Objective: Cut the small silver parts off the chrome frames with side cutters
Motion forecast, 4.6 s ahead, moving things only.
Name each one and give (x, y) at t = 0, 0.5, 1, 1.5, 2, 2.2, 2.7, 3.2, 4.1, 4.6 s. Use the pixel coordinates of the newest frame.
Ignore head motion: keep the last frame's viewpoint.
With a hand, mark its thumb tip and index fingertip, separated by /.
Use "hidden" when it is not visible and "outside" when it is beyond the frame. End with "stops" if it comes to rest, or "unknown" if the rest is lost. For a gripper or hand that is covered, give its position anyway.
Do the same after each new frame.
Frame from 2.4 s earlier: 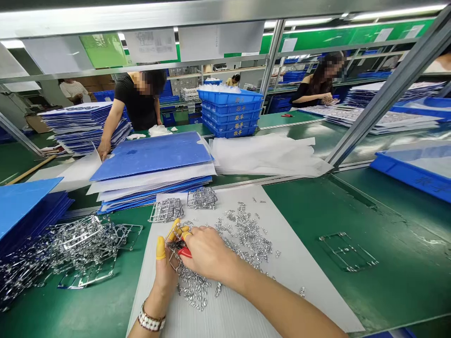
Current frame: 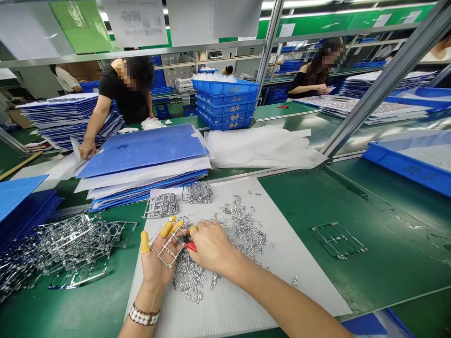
red-handled side cutters: (190, 244) (188, 244) (187, 243) (181, 256) (180, 256) (179, 256) (193, 249) (221, 228) (225, 230) (210, 238)
chrome frame: (170, 247) (170, 247) (171, 248) (169, 248) (169, 248) (169, 247) (170, 246) (74, 236) hidden hidden
chrome frame: (162, 205) (162, 205) (162, 205) (162, 205) (162, 205) (162, 205) (162, 205) (162, 205) (165, 204) (189, 234)
left hand: (147, 228)/(174, 217) (146, 231)/(173, 219) (146, 232)/(173, 220) (142, 231)/(169, 218) (142, 233)/(168, 219) (142, 234)/(168, 220) (150, 232)/(174, 220) (122, 234)/(106, 216) (158, 214)/(160, 190) (191, 246)/(169, 206)
right hand: (190, 245)/(194, 236) (189, 244)/(194, 237) (190, 245)/(192, 238) (181, 257)/(185, 246) (179, 257)/(185, 247) (179, 258)/(185, 247) (194, 248)/(194, 239) (218, 231)/(214, 213) (223, 232)/(218, 216) (202, 243)/(202, 230)

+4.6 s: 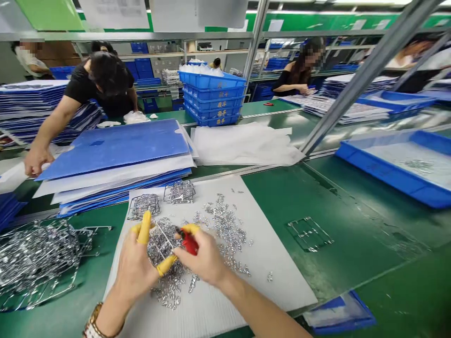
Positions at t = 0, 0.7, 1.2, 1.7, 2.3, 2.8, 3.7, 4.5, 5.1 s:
red-handled side cutters: (187, 240) (160, 254) (167, 229) (162, 248) (160, 248) (170, 240) (169, 240) (171, 248) (168, 249)
chrome frame: (162, 240) (151, 280) (153, 256) (147, 250) (146, 250) (148, 250) (147, 251) stops
left hand: (168, 250)/(143, 210) (143, 239)/(168, 247) (147, 233)/(164, 231) (129, 230)/(156, 219) (128, 233)/(155, 220) (129, 232)/(155, 225) (127, 234)/(156, 224) (121, 232)/(153, 222) (120, 237)/(153, 224)
right hand: (179, 247)/(180, 233) (170, 258)/(161, 253) (169, 232)/(165, 223) (160, 250)/(166, 246) (159, 251)/(163, 245) (169, 241)/(176, 237) (168, 241)/(175, 238) (171, 250)/(177, 242) (169, 252)/(174, 244)

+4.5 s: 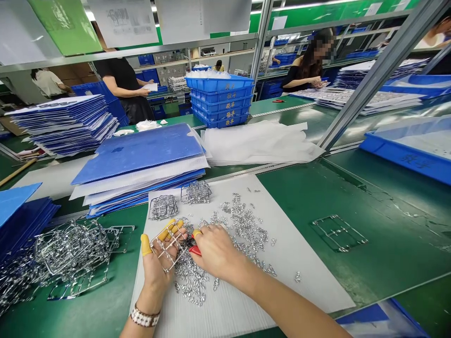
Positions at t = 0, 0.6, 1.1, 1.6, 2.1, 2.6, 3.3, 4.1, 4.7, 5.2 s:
red-handled side cutters: (193, 247) (190, 248) (183, 259) (188, 252) (196, 224) (182, 251) (179, 249) (179, 249) (186, 255) (182, 258)
chrome frame: (169, 248) (169, 248) (167, 245) (165, 245) (173, 227) (166, 248) stops
left hand: (147, 231)/(175, 222) (147, 235)/(175, 223) (142, 236)/(170, 222) (145, 243)/(166, 221) (173, 245)/(162, 217) (143, 232)/(168, 217) (149, 234)/(171, 219) (149, 235)/(172, 220) (142, 232)/(171, 220) (141, 237)/(169, 220)
right hand: (194, 248)/(198, 242) (192, 250)/(196, 243) (182, 261)/(189, 251) (186, 254)/(191, 251) (189, 231)/(186, 223) (178, 257)/(177, 244) (177, 250)/(184, 244) (176, 250)/(184, 243) (182, 255)/(188, 243) (180, 260)/(187, 249)

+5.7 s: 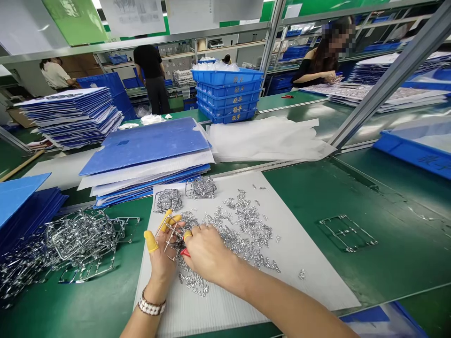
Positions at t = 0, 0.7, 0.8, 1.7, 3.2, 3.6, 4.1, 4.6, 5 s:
red-handled side cutters: (184, 250) (191, 238) (191, 238) (187, 234) (224, 232) (221, 234) (190, 244) (186, 244) (195, 236)
chrome frame: (168, 199) (168, 199) (168, 199) (168, 199) (170, 201) (159, 222) (178, 241) stops
left hand: (145, 229)/(172, 213) (143, 228)/(174, 215) (144, 229)/(174, 215) (153, 229)/(179, 217) (175, 195)/(161, 186) (136, 209)/(154, 195) (152, 226)/(179, 213) (156, 226)/(180, 213) (155, 224)/(182, 215)
right hand: (184, 252)/(189, 241) (190, 240)/(196, 232) (190, 240)/(196, 232) (188, 233)/(193, 227) (224, 232)/(225, 228) (225, 236)/(219, 228) (187, 248)/(187, 226) (186, 247)/(188, 232) (193, 239)/(196, 229)

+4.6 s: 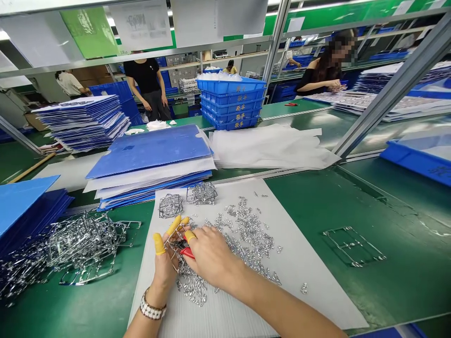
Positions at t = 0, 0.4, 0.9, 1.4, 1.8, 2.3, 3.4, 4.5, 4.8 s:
red-handled side cutters: (185, 250) (194, 242) (194, 239) (193, 240) (199, 248) (198, 248) (189, 259) (175, 272) (186, 250)
chrome frame: (175, 246) (177, 248) (177, 249) (178, 248) (175, 248) (175, 246) (173, 244) (179, 235) (174, 241)
right hand: (184, 253)/(188, 237) (192, 245)/(196, 235) (194, 241)/(199, 235) (195, 242)/(198, 234) (199, 250)/(204, 242) (197, 250)/(203, 242) (188, 262)/(194, 250) (183, 261)/(174, 259) (182, 257)/(182, 244)

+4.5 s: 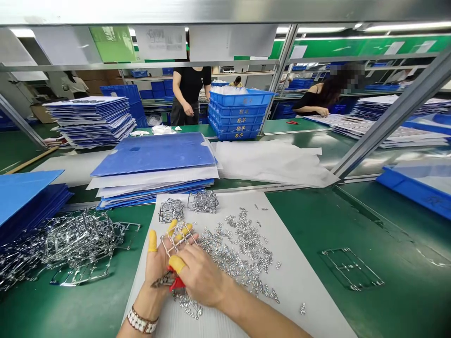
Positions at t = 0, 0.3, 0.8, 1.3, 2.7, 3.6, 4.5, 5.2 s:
red-handled side cutters: (173, 279) (185, 257) (185, 252) (196, 244) (195, 251) (186, 261) (220, 246) (221, 241)
chrome frame: (179, 241) (174, 247) (175, 247) (177, 251) (176, 249) (174, 248) (135, 226) hidden
left hand: (155, 229)/(178, 220) (156, 229)/(181, 223) (162, 229)/(183, 225) (160, 230)/(183, 224) (153, 232)/(182, 225) (150, 232)/(177, 225) (138, 232)/(134, 213) (172, 222)/(170, 197)
right hand: (181, 269)/(173, 266) (181, 264)/(182, 251) (182, 252)/(189, 247) (194, 245)/(200, 240) (195, 253)/(201, 246) (185, 263)/(191, 254) (222, 249)/(217, 236) (220, 244)/(218, 227)

